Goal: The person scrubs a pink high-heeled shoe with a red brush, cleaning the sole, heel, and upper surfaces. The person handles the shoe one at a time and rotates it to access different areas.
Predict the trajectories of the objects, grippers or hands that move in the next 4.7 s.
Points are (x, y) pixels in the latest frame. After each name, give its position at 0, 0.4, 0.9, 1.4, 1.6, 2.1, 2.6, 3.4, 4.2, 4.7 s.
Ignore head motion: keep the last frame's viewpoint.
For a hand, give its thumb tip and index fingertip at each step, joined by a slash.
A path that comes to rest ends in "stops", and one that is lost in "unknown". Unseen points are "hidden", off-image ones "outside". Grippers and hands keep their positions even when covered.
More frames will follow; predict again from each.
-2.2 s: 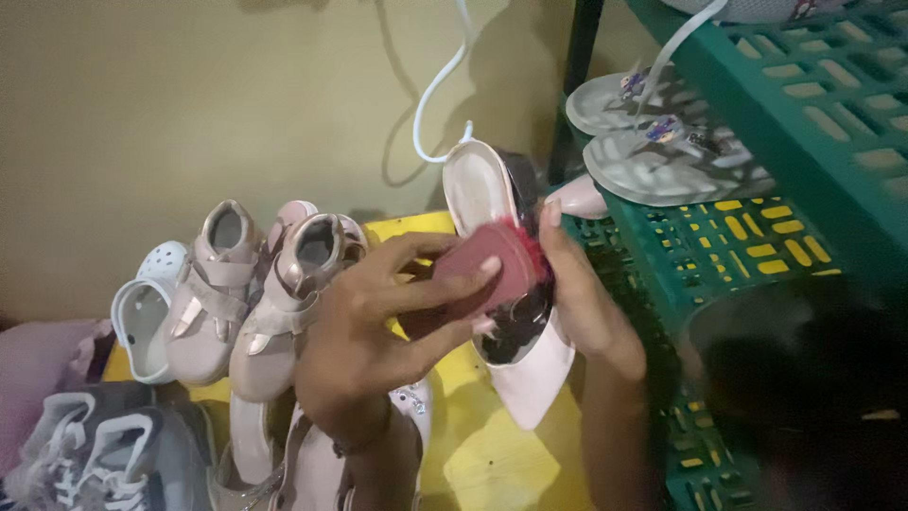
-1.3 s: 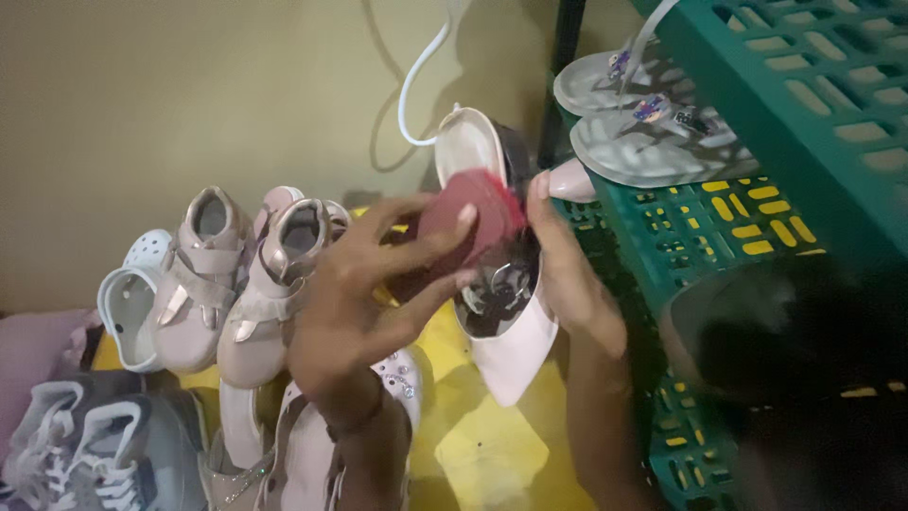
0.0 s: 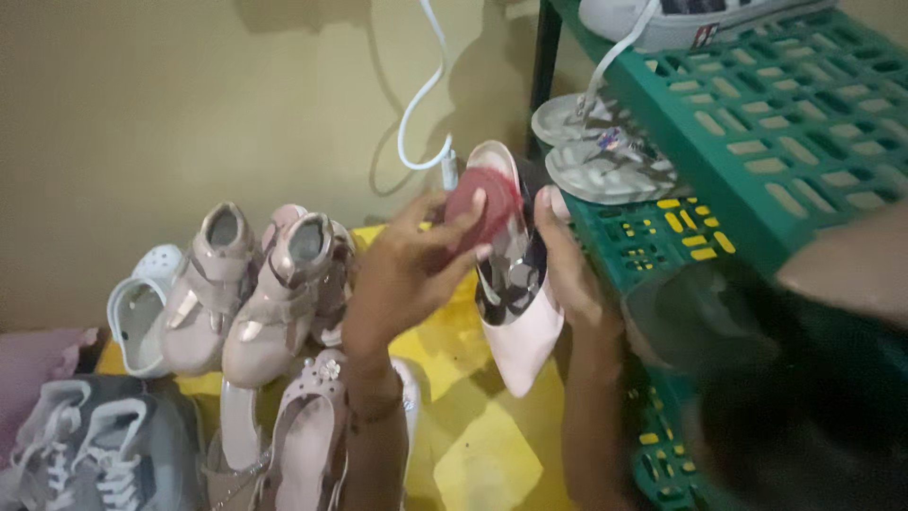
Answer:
pink pointed shoe with black heel: (511, 265) (491, 236) (493, 245) (487, 248) (491, 270) (493, 261) (495, 253) (496, 266) (486, 295) (501, 317)
red scrub brush: (474, 213) (445, 175) (469, 201) (449, 202) (468, 225) (458, 215) (450, 197) (456, 204) (475, 219) (480, 226)
left hand: (484, 257)/(482, 203) (463, 201)/(445, 143) (478, 241)/(482, 183) (460, 235)/(444, 174) (475, 267)/(465, 187) (472, 256)/(450, 174) (474, 227)/(433, 149) (475, 245)/(437, 167) (505, 253)/(459, 183) (484, 222)/(462, 185)
right hand: (550, 195)/(509, 199) (532, 201)/(496, 175) (522, 195)/(491, 185) (525, 199)/(488, 188) (534, 189)/(488, 185) (531, 192)/(491, 193) (539, 204)/(497, 201) (549, 206)/(496, 201) (546, 204)/(484, 194) (521, 214)/(492, 225)

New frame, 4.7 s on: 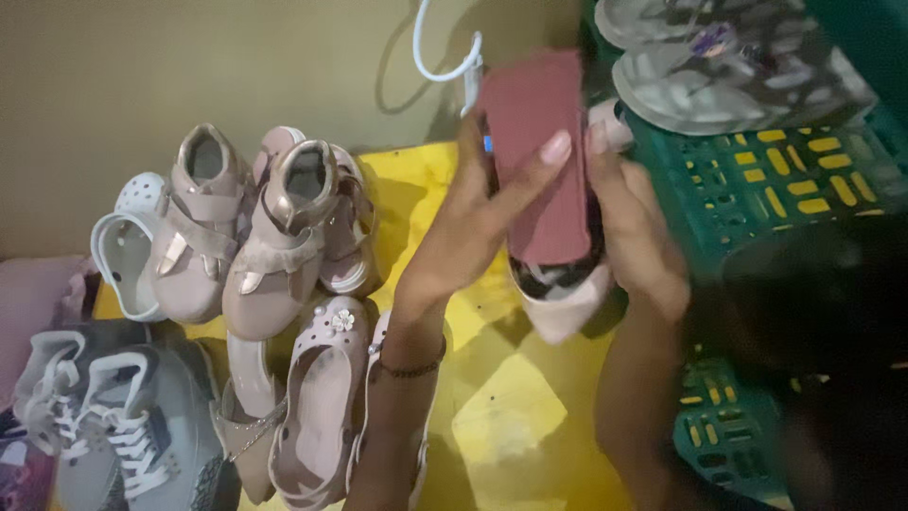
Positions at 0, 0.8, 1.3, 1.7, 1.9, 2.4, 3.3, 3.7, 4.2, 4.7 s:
pink pointed shoe with black heel: (556, 278) (521, 198) (524, 193) (498, 208) (491, 226) (511, 236) (505, 223) (516, 213) (512, 208) (496, 206)
red scrub brush: (539, 156) (581, 162) (603, 145) (575, 177) (594, 201) (629, 210) (597, 214) (601, 203) (595, 195) (578, 193)
left hand: (552, 152)/(513, 91) (608, 219)/(537, 88) (578, 219)/(528, 86) (494, 143)/(457, 70) (479, 142)/(466, 80) (543, 165)/(525, 105) (457, 150)/(467, 144) (464, 150)/(468, 150) (453, 158)/(450, 158) (427, 165)/(440, 154)
right hand: (600, 137)/(549, 150) (542, 198)/(661, 97) (578, 154)/(662, 69) (577, 169)/(629, 94) (604, 193)/(633, 103) (630, 219)/(708, 118) (610, 203)/(646, 110) (621, 171)/(637, 97) (612, 171)/(630, 90) (594, 155)/(567, 123)

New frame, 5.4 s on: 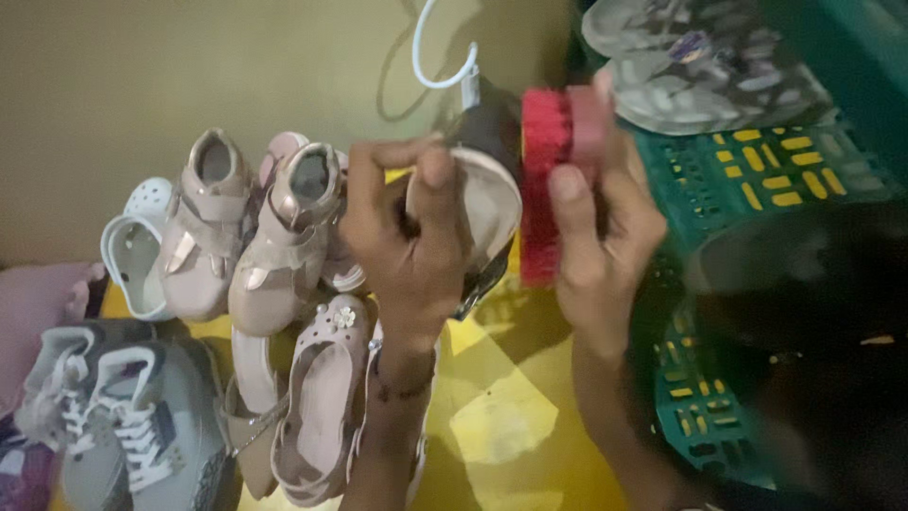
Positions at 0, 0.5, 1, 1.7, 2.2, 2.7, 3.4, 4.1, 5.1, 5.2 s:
pink pointed shoe with black heel: (485, 206) (498, 202) (477, 176) (465, 201) (475, 189) (474, 216) (456, 197) (453, 210) (476, 214) (470, 198)
red scrub brush: (559, 180) (571, 172) (543, 169) (539, 158) (556, 193) (544, 154) (531, 196) (531, 211) (557, 217) (538, 238)
left hand: (438, 163)/(432, 163) (455, 152)/(449, 163) (438, 98)/(442, 131) (412, 120)/(426, 140) (430, 118)/(439, 134) (432, 152)/(431, 164) (412, 125)/(411, 140) (408, 145)/(407, 155) (439, 142)/(436, 146) (431, 131)/(428, 142)
right hand: (560, 171)/(580, 106) (578, 159)/(599, 86) (541, 171)/(570, 83) (534, 166)/(569, 81) (557, 219)/(604, 115) (544, 157)/(576, 68) (537, 211)/(577, 110) (536, 224)/(576, 124) (557, 238)/(613, 136) (539, 270)/(590, 168)

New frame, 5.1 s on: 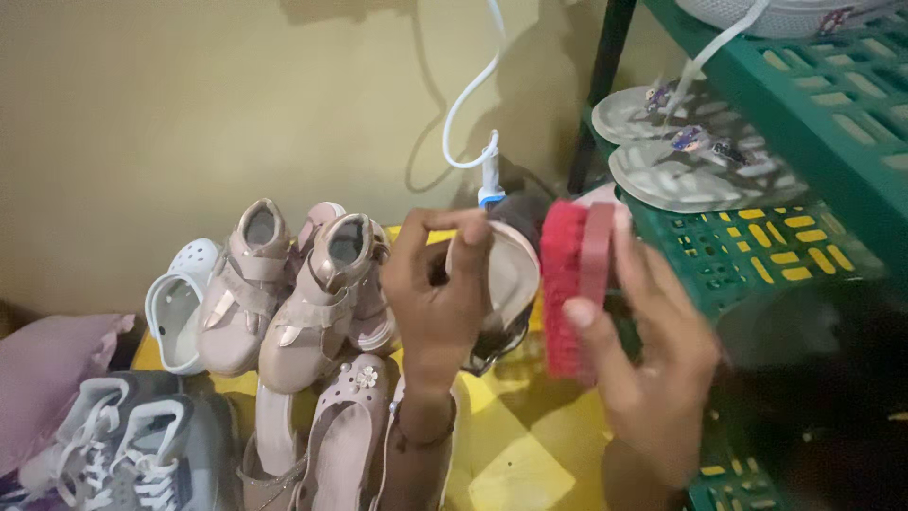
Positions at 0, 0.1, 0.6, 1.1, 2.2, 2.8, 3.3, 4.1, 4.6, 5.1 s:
pink pointed shoe with black heel: (505, 281) (499, 267) (498, 273) (500, 284) (491, 284) (494, 282) (490, 252) (472, 220) (452, 223) (482, 242)
red scrub brush: (576, 287) (560, 304) (566, 274) (566, 245) (561, 254) (562, 279) (554, 254) (572, 285) (563, 262) (562, 270)
left hand: (477, 223)/(472, 224) (469, 212)/(464, 220) (463, 210)/(465, 223) (457, 230)/(458, 239) (442, 229)/(446, 238) (455, 222)/(460, 229) (436, 194)/(447, 208) (421, 169)/(436, 155) (379, 189)/(401, 171) (410, 176)/(452, 165)
right hand: (576, 304)/(621, 223) (561, 332)/(602, 248) (569, 292)/(609, 212) (569, 248)/(594, 177) (562, 264)/(601, 185) (558, 310)/(601, 231) (551, 279)/(592, 203) (563, 311)/(564, 241) (548, 300)/(554, 235) (565, 289)/(561, 228)

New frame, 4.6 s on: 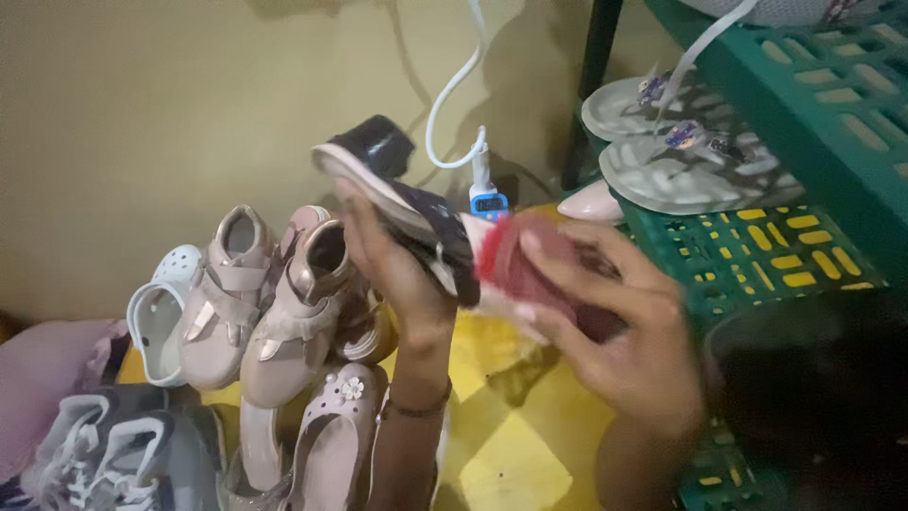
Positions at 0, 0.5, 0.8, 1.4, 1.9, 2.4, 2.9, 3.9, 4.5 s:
pink pointed shoe with black heel: (428, 230) (458, 250) (460, 249) (451, 245) (485, 269) (488, 300) (455, 260) (407, 254) (429, 253)
red scrub brush: (542, 274) (541, 282) (519, 271) (506, 239) (593, 213) (612, 219) (535, 276) (526, 303) (533, 315)
left hand: (346, 196)/(372, 176) (378, 182)/(423, 169) (428, 216)/(425, 170) (381, 174)/(421, 140) (510, 236)/(494, 167) (536, 270)/(520, 194) (425, 237)/(366, 174) (333, 202)/(373, 181) (380, 201)/(384, 151)
right hand: (528, 314)/(531, 245) (544, 303)/(539, 237) (520, 276)/(514, 215) (503, 260)/(518, 201) (593, 211)/(617, 155) (621, 201)/(640, 148) (517, 290)/(518, 225) (514, 329)/(509, 267) (526, 339)/(519, 273)

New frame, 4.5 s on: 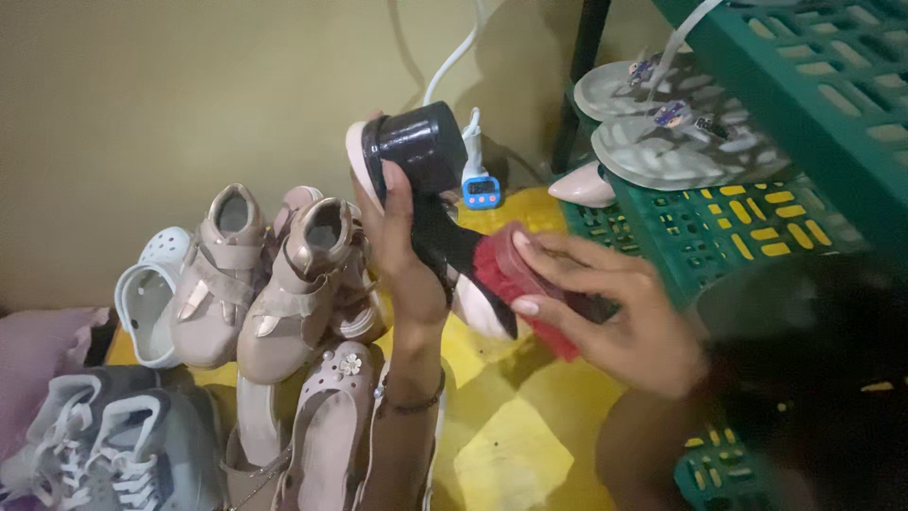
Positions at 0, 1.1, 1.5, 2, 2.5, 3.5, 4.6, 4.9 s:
pink pointed shoe with black heel: (434, 227) (457, 244) (388, 220) (440, 234) (419, 224) (446, 235) (420, 240) (418, 238)
red scrub brush: (535, 287) (505, 284) (493, 291) (495, 270) (506, 303) (537, 273) (528, 273) (553, 289)
left hand: (388, 173)/(389, 127) (440, 188)/(420, 132) (307, 164)/(349, 146) (415, 173)/(413, 128) (385, 165)/(380, 122) (386, 179)/(421, 138) (305, 202)/(376, 167) (288, 190)/(366, 148)
right hand: (528, 310)/(521, 246) (501, 295)/(505, 229) (488, 317)/(485, 245) (488, 290)/(489, 222) (505, 338)/(496, 259) (530, 307)/(520, 237) (515, 306)/(517, 243) (539, 328)/(539, 270)

